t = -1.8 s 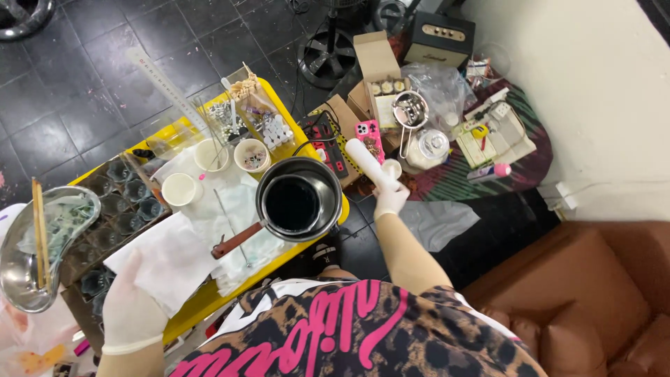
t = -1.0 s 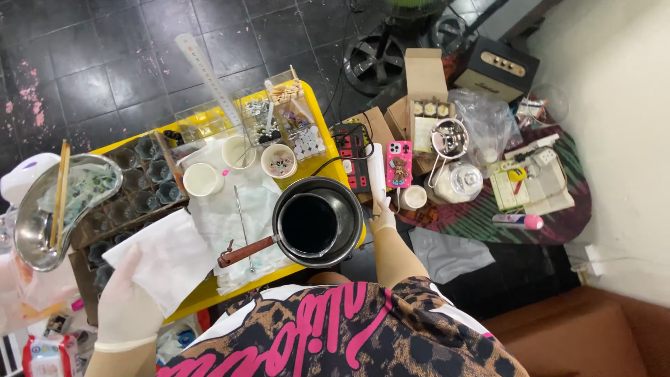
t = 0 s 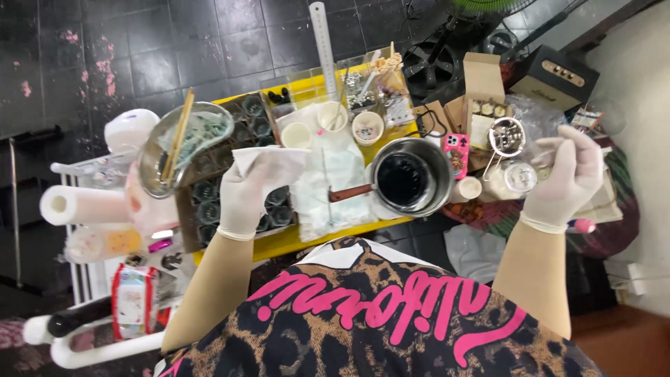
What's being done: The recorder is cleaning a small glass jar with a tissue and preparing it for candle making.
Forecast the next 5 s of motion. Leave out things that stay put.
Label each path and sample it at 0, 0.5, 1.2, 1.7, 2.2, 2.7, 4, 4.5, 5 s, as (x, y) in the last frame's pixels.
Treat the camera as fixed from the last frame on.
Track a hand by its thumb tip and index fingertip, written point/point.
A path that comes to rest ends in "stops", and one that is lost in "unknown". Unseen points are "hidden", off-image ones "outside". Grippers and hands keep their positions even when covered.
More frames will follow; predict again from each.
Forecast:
white tissue: (272, 165) (254, 179) (297, 205) (322, 213) (352, 217) (370, 218) (391, 234) stops
small saucepan with wooden handle: (400, 179) (400, 179) (400, 179) (400, 179) (400, 179) (400, 179) (428, 170) (421, 162) (418, 160)
left hand: (265, 159)/(273, 152) (242, 170)/(246, 147) (264, 113)/(249, 104) (283, 105)/(263, 94) (255, 164)/(236, 89) (262, 155)/(233, 87) (369, 179)/(363, 166) (358, 146)/(353, 136) (371, 112)/(373, 102)
right hand: (572, 144)/(566, 134) (256, 203)/(284, 125) (304, 205)/(297, 191) (329, 213)/(319, 198) (354, 215)/(350, 205) (392, 211)/(375, 193) (389, 233)/(386, 223) stops

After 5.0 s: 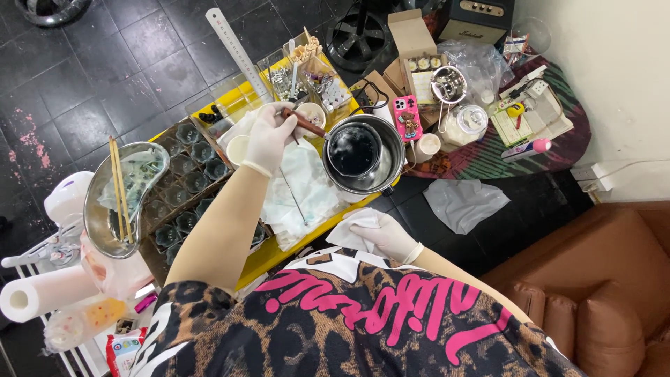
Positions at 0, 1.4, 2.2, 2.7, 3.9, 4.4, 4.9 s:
white tissue: (354, 230) (350, 231) (317, 217) (302, 225) (256, 214) (277, 216) (289, 216)
small saucepan with wooden handle: (353, 150) (354, 146) (344, 172) stops
small hexagonal glass jar: hidden hidden hidden hidden (227, 214) (264, 228) (286, 247)
left hand: (293, 117)/(291, 106) (307, 100)/(305, 89) (181, 188)/(173, 183) (212, 146)/(185, 137) (238, 213)/(234, 205) (284, 240)/(260, 214) (299, 259)/(269, 240)
right hand: (353, 228)/(347, 219) (351, 227)/(344, 218) (317, 212)/(310, 202) (307, 223)/(299, 212) (268, 227)/(245, 193) (275, 204)/(257, 210) (295, 177)/(265, 208)

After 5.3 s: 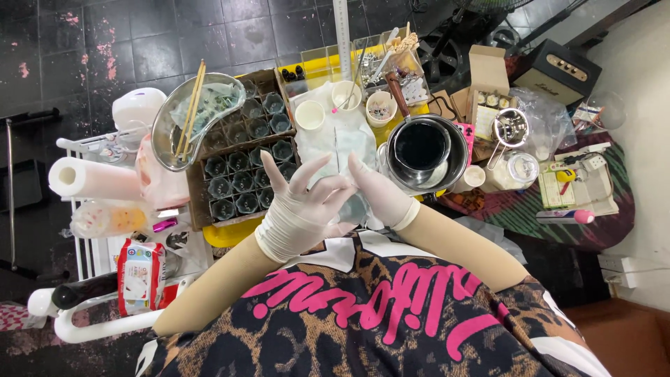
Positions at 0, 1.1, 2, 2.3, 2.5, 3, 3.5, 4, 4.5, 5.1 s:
white tissue: (361, 204) (370, 191) (370, 199) (370, 200) (370, 197) (367, 195) (365, 188) (421, 201) (465, 214) (475, 248)
small hexagonal glass jar: (350, 206) (319, 178) (325, 183) (324, 184) (324, 182) (323, 178) (319, 180) (340, 163) (363, 121) (405, 94)
left hand: (350, 224)/(348, 190) (317, 195)/(313, 152) (333, 205)/(319, 164) (334, 204)/(321, 163) (333, 200)/(322, 163) (331, 191)/(321, 157) (327, 195)/(318, 160) (347, 183)/(340, 145) (364, 127)/(367, 110) (406, 83)/(409, 91)
right hand: (353, 157)/(322, 175) (363, 173)/(351, 182) (350, 209)/(335, 161) (351, 209)/(334, 165) (351, 206)/(337, 163) (348, 201)/(331, 163) (354, 195)/(329, 168) (417, 185)/(396, 185) (461, 196)/(448, 155) (447, 183)/(430, 157)

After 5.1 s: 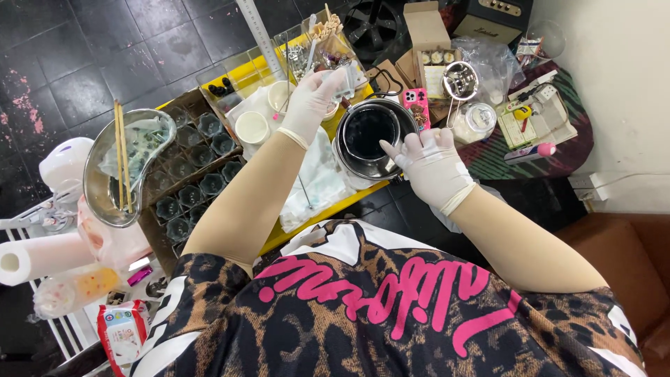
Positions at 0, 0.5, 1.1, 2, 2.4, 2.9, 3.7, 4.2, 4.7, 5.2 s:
white tissue: (450, 218) (450, 217) (448, 211) (398, 153) (347, 177) (376, 192) (342, 181) (379, 177) (429, 178) (425, 171)
small hexagonal glass jar: (342, 82) (342, 81) (341, 79) (325, 139) (316, 167) (309, 173) (337, 199) (282, 180) (275, 158) (276, 159)
left hand: (339, 71)/(346, 77) (341, 72)/(343, 76) (337, 68)/(342, 72) (341, 158)/(330, 126) (334, 181)/(325, 155) (302, 187)/(305, 159) (340, 214)/(336, 188) (294, 192)/(274, 169) (287, 165)/(266, 151) (277, 152)/(246, 137)
right hand: (408, 161)/(385, 139) (405, 167)/(383, 142) (417, 164)/(393, 142) (395, 153)/(379, 143) (338, 175)/(319, 149) (362, 199)/(351, 164) (349, 156)/(325, 187) (372, 161)/(360, 170) (421, 151)/(402, 148) (420, 149)/(399, 145)

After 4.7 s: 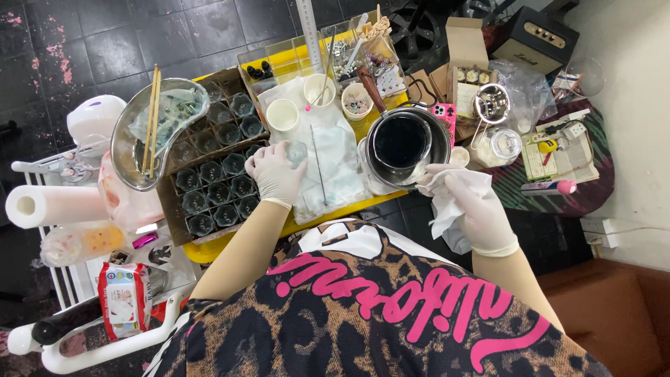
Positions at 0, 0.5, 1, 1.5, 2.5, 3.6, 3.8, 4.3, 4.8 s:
white tissue: (452, 204) (449, 196) (453, 203) (452, 203) (449, 196) (460, 201) (461, 202) (468, 203) (460, 201)
small hexagonal glass jar: (296, 154) (297, 155) (297, 155) (297, 155) (274, 132) hidden hidden hidden hidden
left hand: (307, 163)/(289, 145) (301, 148)/(272, 128) (298, 121)/(266, 99) (295, 117)/(268, 101) (288, 134)/(263, 116) (261, 117)/(232, 107) (265, 118)/(235, 109) (263, 115)/(232, 109) (266, 109)/(236, 105)
right hand: (450, 176)/(430, 169) (449, 174)/(428, 166) (451, 179)/(431, 171) (449, 180)/(429, 175) (449, 176)/(428, 169) (463, 176)/(440, 170) (463, 176)/(443, 168) (471, 180)/(451, 171) (463, 176)/(443, 169)

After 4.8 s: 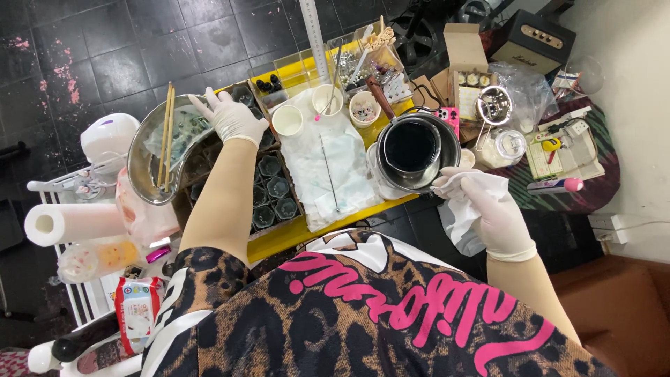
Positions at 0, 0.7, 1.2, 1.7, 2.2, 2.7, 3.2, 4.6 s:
white tissue: (466, 205) (458, 206) (442, 213) (414, 198) (409, 192) (422, 196) (409, 196) (432, 202)
small hexagonal glass jar: hidden (276, 142) (361, 151) (383, 146) (383, 153) (382, 161) (389, 167) (367, 145)
left hand: (269, 122)/(239, 120) (259, 139)/(282, 137) (350, 151)/(353, 144) (384, 157)/(380, 132) (387, 167)/(381, 142) (384, 179)/(378, 150) (393, 186)/(392, 158) (355, 142)/(364, 132)
right hand: (468, 180)/(447, 174) (456, 180)/(433, 176) (423, 201)/(420, 157) (402, 197)/(412, 143) (401, 192)/(411, 142) (416, 196)/(414, 149) (406, 196)/(406, 152) (432, 190)/(413, 167)

